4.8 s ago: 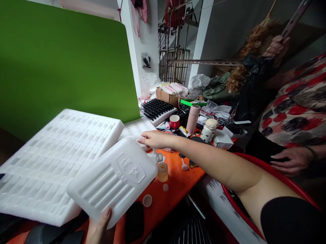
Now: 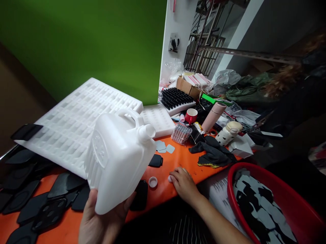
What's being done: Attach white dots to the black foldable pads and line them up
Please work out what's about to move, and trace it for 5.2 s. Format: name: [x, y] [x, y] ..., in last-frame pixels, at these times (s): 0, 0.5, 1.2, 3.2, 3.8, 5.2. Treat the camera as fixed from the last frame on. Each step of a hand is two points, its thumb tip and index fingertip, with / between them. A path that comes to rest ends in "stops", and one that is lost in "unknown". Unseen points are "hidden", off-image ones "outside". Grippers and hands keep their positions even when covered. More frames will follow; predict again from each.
white plastic jug: [120, 159] [122, 161] [128, 165] [81, 239] outside [110, 224]
white screw cap: [153, 182] [153, 182] [153, 182] [136, 175] [131, 190] [139, 193]
small white inner plug: [171, 178] [171, 188] [172, 134] hidden hidden hidden
left hand: [96, 192]/[110, 174] [98, 192]/[109, 173] [116, 189]/[120, 175] [77, 201]/[91, 179] [101, 202]/[109, 201] [110, 196]/[117, 198]
right hand: [173, 177]/[169, 175] [173, 191]/[170, 185] [169, 144]/[170, 136] [124, 195]/[124, 185] [127, 203]/[122, 197] [130, 202]/[129, 193]

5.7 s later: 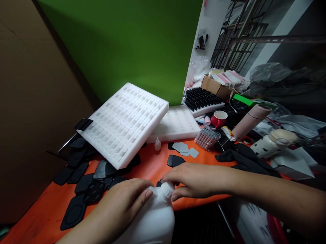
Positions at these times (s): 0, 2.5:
right hand: [170, 203]/[168, 192] [131, 221]/[131, 219]

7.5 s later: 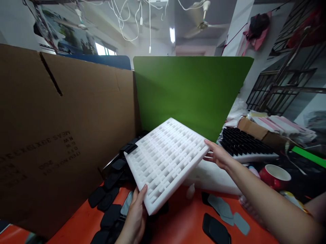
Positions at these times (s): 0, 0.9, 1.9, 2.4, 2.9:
white slotted foam tray: [167, 161] [147, 139] hidden hidden [155, 161]
left hand: [147, 186]/[144, 179] [126, 173]/[130, 167] unknown
right hand: [205, 140]/[203, 143] [201, 158]/[199, 157] [190, 149]/[187, 152] [187, 151]/[186, 151] [199, 120]/[198, 120]

